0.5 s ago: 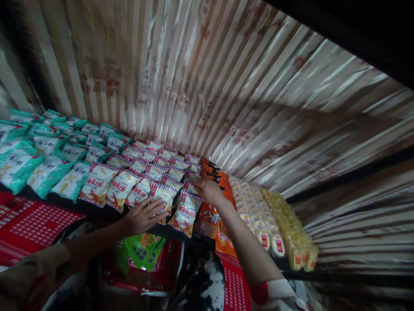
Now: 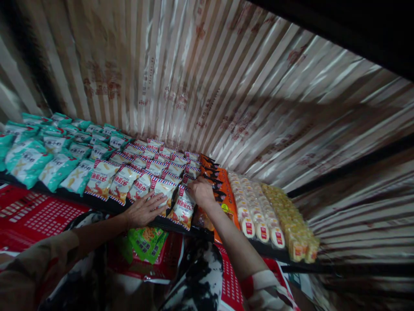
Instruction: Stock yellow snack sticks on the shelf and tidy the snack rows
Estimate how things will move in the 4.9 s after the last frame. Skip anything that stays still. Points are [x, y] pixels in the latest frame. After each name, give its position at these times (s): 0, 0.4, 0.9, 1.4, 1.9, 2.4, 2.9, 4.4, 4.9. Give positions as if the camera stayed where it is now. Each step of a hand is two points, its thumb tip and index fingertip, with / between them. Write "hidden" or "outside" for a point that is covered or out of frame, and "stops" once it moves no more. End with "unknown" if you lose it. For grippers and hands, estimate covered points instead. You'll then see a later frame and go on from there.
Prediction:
left hand: [157, 214]/[167, 208] [161, 215]/[172, 208] [167, 222]/[177, 215] stops
right hand: [190, 189]/[191, 192] [188, 186]/[190, 187] [187, 186]/[188, 188] [190, 178]/[189, 179] [187, 177]/[187, 177] [192, 173]/[190, 174] [194, 167]/[191, 167] [194, 161]/[192, 161] [193, 160]/[191, 158]

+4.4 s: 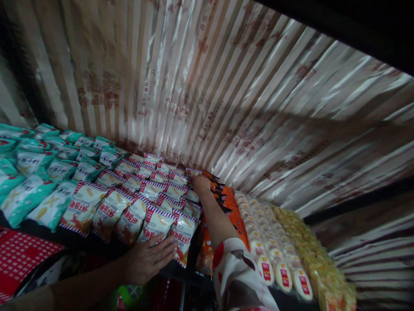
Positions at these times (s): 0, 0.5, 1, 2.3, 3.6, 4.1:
orange and black snack bag: [206, 255] [206, 255] [206, 255] [212, 245] [209, 241] [209, 240]
left hand: [163, 268]/[176, 254] [162, 265]/[176, 255] [184, 212]/[192, 208] [197, 170]/[198, 170] [177, 301]/[190, 286] [180, 298]/[192, 285]
right hand: [195, 180]/[194, 180] [194, 180]/[192, 178] [248, 248]/[253, 235] [220, 251]/[236, 242] [224, 259]/[229, 245] [220, 262]/[226, 247]

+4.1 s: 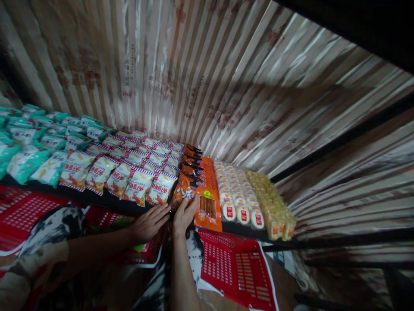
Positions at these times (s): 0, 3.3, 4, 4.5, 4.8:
left hand: [160, 225]/[170, 217] [171, 217]/[178, 210] [157, 219]/[165, 208] [122, 214]/[132, 196] [109, 216]/[119, 195]
right hand: [189, 199]/[197, 194] [206, 154]/[195, 153] [194, 178]/[197, 169] [135, 199]/[144, 187] [126, 204]/[128, 188]

